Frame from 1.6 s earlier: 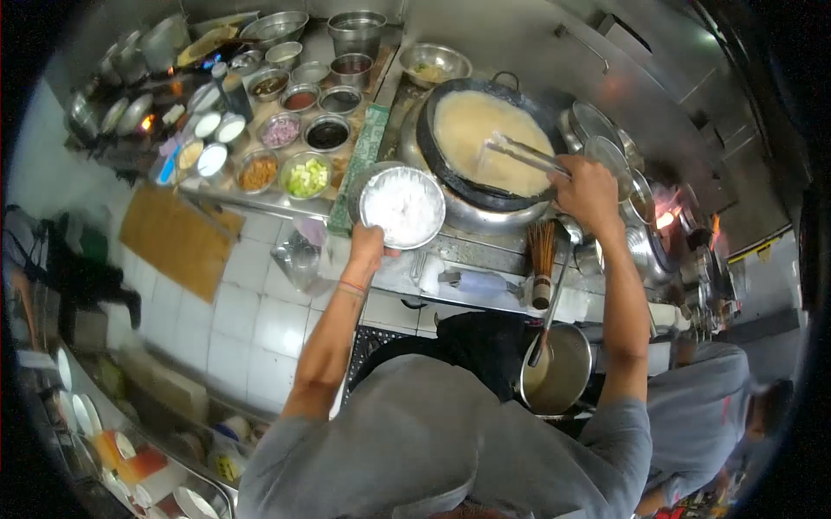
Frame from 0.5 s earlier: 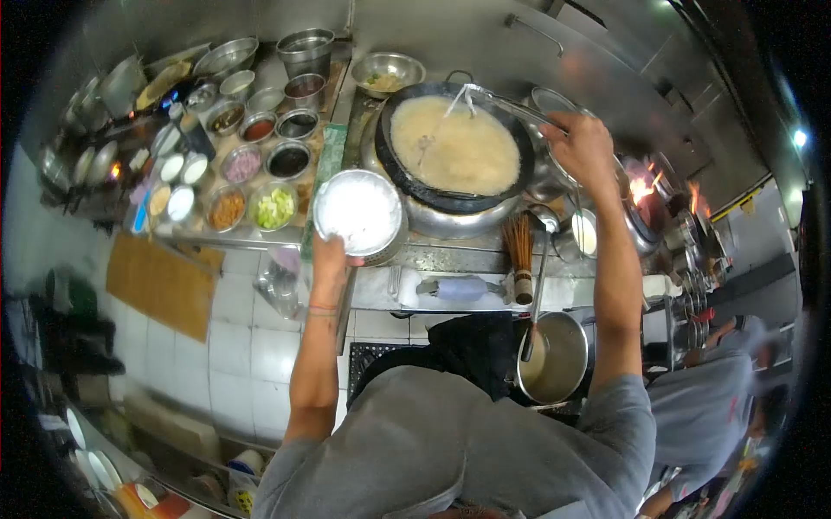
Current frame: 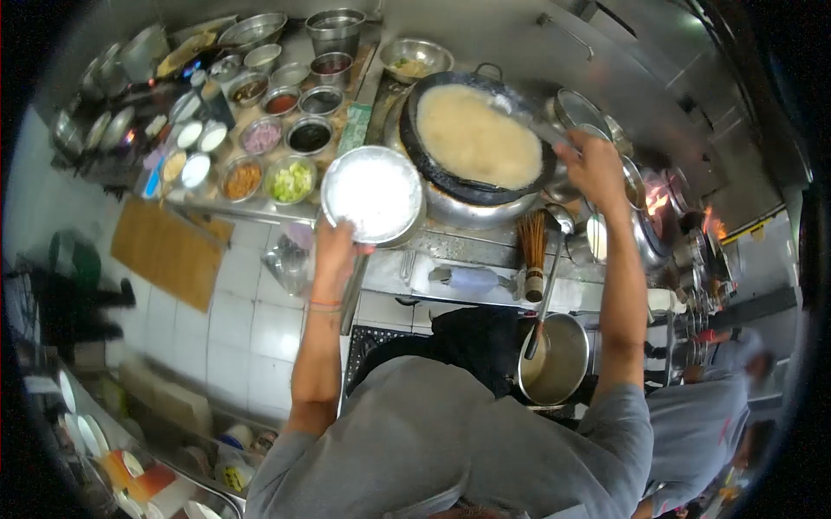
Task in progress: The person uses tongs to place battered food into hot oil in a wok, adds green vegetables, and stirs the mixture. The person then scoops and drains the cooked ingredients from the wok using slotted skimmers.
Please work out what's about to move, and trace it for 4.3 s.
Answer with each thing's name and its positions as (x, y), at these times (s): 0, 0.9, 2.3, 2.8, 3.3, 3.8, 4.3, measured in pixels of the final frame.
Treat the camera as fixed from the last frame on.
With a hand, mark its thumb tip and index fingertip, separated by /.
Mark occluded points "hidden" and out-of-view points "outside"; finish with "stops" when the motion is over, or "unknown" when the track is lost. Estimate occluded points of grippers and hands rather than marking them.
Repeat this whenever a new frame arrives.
steel bowl of white batter: (371, 195) (399, 204) (405, 185) (415, 169) (384, 193) (412, 175) (390, 190)
metal tongs: (535, 125) (522, 90) (532, 151) (454, 191) (503, 133) (429, 190) (508, 130)
left hand: (351, 223)/(352, 203) (382, 228)/(384, 210) (391, 214)/(385, 193) (398, 202)/(392, 180) (372, 221)/(367, 204) (396, 210)/(388, 187) (377, 219)/(372, 199)
right hand: (564, 146)/(570, 140) (542, 97)/(550, 91) (552, 163)/(560, 160) (492, 209)/(494, 202) (525, 142)/(533, 140) (464, 210)/(461, 194) (527, 138)/(536, 135)

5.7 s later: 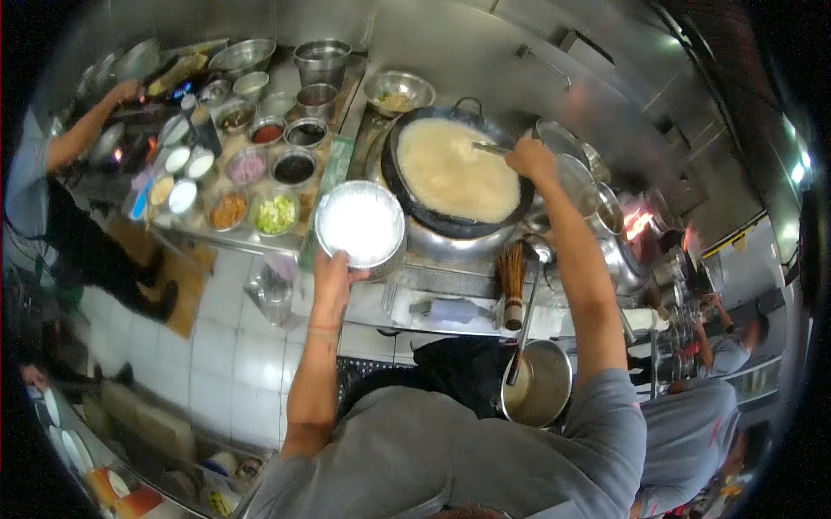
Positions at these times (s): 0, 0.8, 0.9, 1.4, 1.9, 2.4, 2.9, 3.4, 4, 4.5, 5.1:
steel bowl of white batter: (360, 224) (385, 209) (388, 211) (385, 213) (378, 215) (389, 211) (371, 221) (407, 220) (411, 218) (383, 220) (404, 204)
metal tongs: (495, 151) (431, 212) (430, 219) (464, 173) (486, 142) (453, 186) (481, 156) (433, 239) (447, 236) (475, 166) (432, 211)
left hand: (347, 257)/(343, 233) (371, 241)/(364, 219) (373, 242)/(365, 219) (372, 241)/(366, 222) (365, 244)/(357, 224) (378, 242)/(370, 221) (360, 253)/(353, 232) (390, 254)/(387, 233) (392, 252)/(387, 228) (371, 250)/(362, 225) (393, 240)/(382, 211)
right hand: (512, 154)/(524, 148) (474, 233)/(472, 222) (473, 237)/(472, 228) (491, 193)/(500, 185) (510, 161)/(521, 154) (482, 202)/(488, 195) (505, 172)/(513, 167) (466, 248)/(471, 237) (473, 254)/(481, 242) (499, 185)/(507, 180) (452, 239)/(460, 232)

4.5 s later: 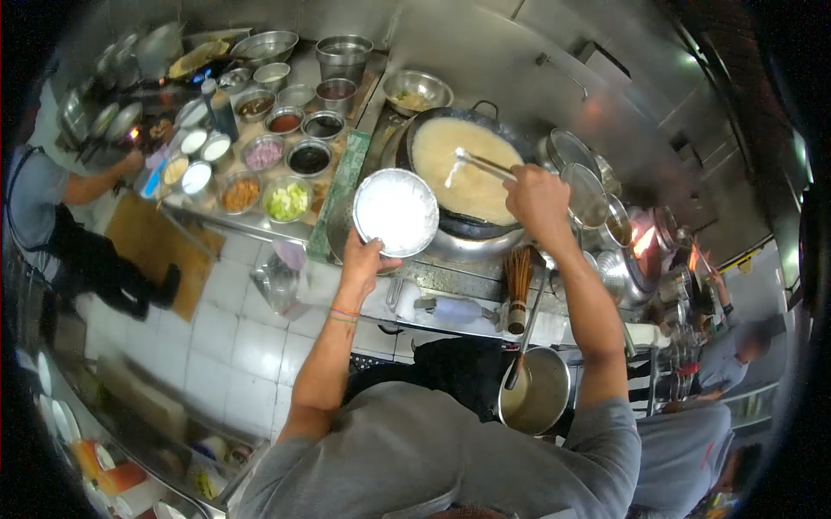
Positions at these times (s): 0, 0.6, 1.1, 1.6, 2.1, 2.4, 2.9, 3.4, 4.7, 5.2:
steel bowl of white batter: (395, 213) (417, 199) (390, 211) (372, 230) (280, 231) (266, 238) (225, 282) (242, 278) (228, 208) (285, 193)
metal tongs: (490, 166) (444, 207) (446, 218) (437, 237) (479, 219) (528, 231) (500, 227) (537, 166) (621, 177) (526, 356)
left hand: (381, 241)/(374, 217) (404, 233)/(395, 204) (378, 241)/(376, 222) (352, 256)/(351, 242) (264, 255)/(264, 247) (251, 263)/(250, 252) (215, 312)/(215, 304) (235, 311)/(234, 302) (210, 247)/(216, 241) (261, 214)/(265, 215)
right hand: (511, 186)/(520, 181) (462, 236)/(471, 230) (469, 243)/(478, 224) (451, 266)/(462, 253) (486, 255)/(492, 250) (532, 268)/(522, 282) (501, 262)/(494, 261) (552, 206)/(551, 199) (624, 196)/(630, 194) (533, 391)/(536, 387)

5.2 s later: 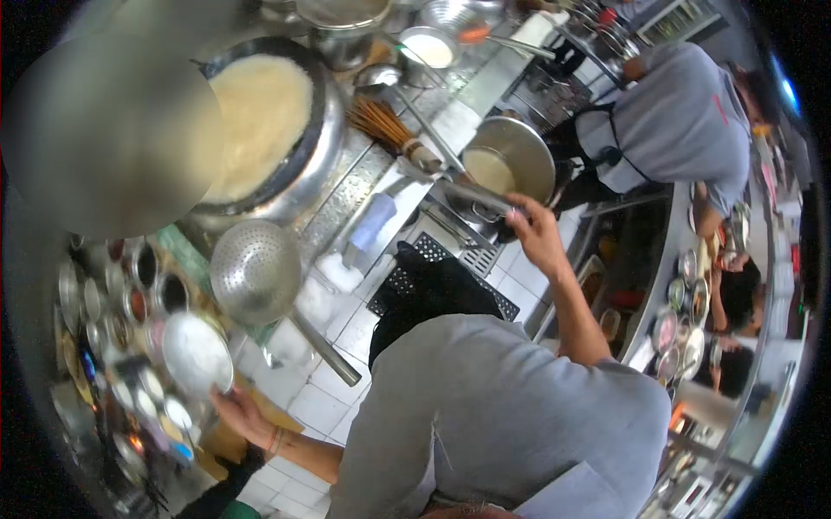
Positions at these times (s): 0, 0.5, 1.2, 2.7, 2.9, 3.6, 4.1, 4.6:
steel bowl of white batter: (197, 356) (207, 320) (451, 229) (673, 303) (680, 306) (693, 254) stops
metal tongs: (467, 192) (483, 215) hidden hidden hidden hidden hidden hidden
folded white cloth: hidden (641, 357) (641, 357) (641, 357) (641, 357) (641, 357) (641, 357) (631, 375)
left hand: (214, 389)/(215, 380) (236, 365)/(223, 354) (422, 255)/(414, 250) (674, 289)/(670, 286) (682, 289)/(679, 288) (692, 249)/(691, 241) (663, 303)/(662, 292) (653, 328)/(653, 327)
right hand: (510, 215)/(508, 204) (500, 228)/(500, 225) (571, 326)/(573, 324) (627, 355)/(636, 358) (626, 356)/(636, 359) (625, 357)/(636, 360) (625, 358)/(636, 360) (617, 376)/(629, 375)

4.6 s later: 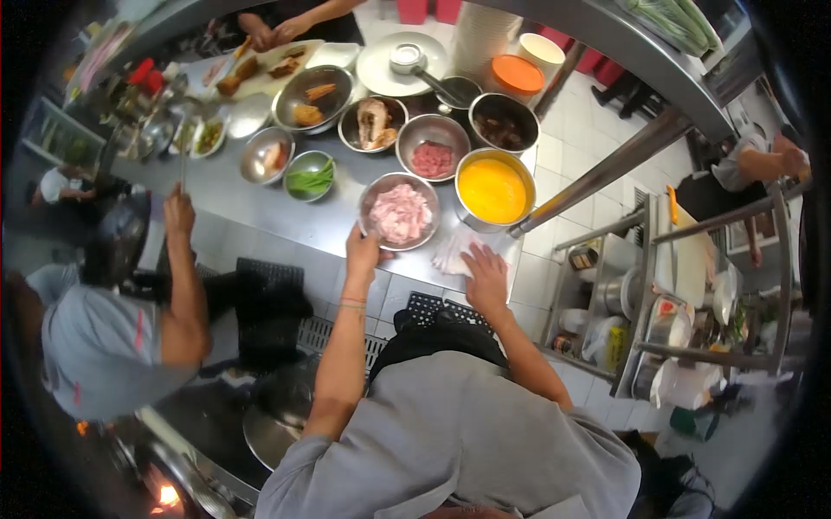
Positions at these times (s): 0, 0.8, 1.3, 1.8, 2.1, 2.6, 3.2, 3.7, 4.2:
steel bowl of pale pink sliced meat: (400, 211) (417, 212) (417, 212) (417, 212) hidden hidden hidden hidden hidden
small steel bowl of green vegetables: (309, 176) (354, 178) (361, 180) (361, 180) (361, 180) hidden hidden hidden hidden
steel bowl with a pink and white food piece: (267, 156) (267, 156) (290, 164) (298, 198) (298, 198) (298, 198) (298, 198) hidden hidden
left hand: (377, 231)/(375, 218) (336, 187)/(335, 190) (283, 185)/(275, 181) (362, 369)/(377, 371) (388, 452)/(381, 452) outside/(402, 515) (453, 488)/(455, 486) (530, 440)/(528, 437) (505, 453)/(504, 451)
right hand: (468, 280)/(463, 257) (484, 282)/(481, 258) (483, 283)/(480, 258) (483, 272)/(481, 252) (456, 283)/(461, 265) (398, 394)/(399, 380) outside outside outside

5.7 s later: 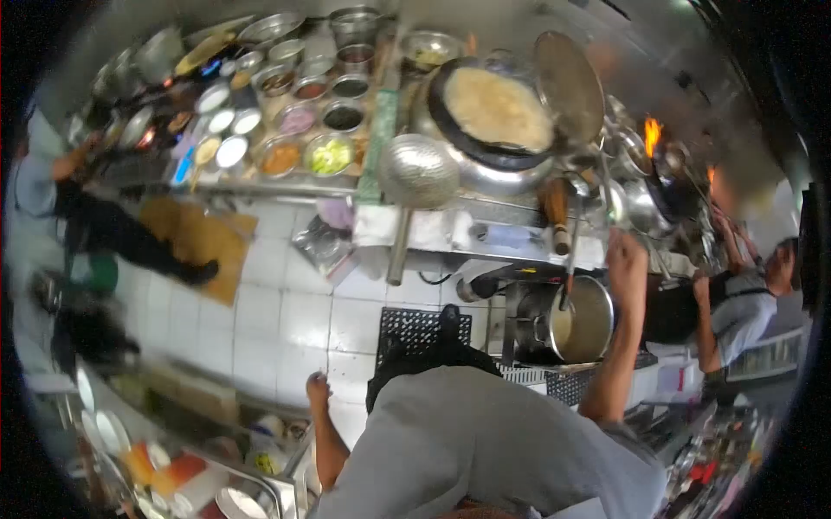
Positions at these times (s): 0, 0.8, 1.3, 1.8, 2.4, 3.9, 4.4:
fine mesh skimmer with green-banded handle: (569, 88) (490, 99) (530, 87) (536, 57) (511, 93) (553, 105) (566, 86)
left hand: (324, 379)/(324, 376) (329, 366)/(329, 365) (333, 375)/(332, 370) (357, 374)/(352, 368) (358, 356)/(360, 354) (368, 374)/(370, 374) (362, 367)/(365, 367)
right hand: (610, 238)/(607, 242) (560, 189)/(558, 190) (578, 160)/(577, 165) (584, 138)/(580, 142) (578, 184)/(575, 180) (582, 184)/(582, 186) (585, 168)/(582, 170)

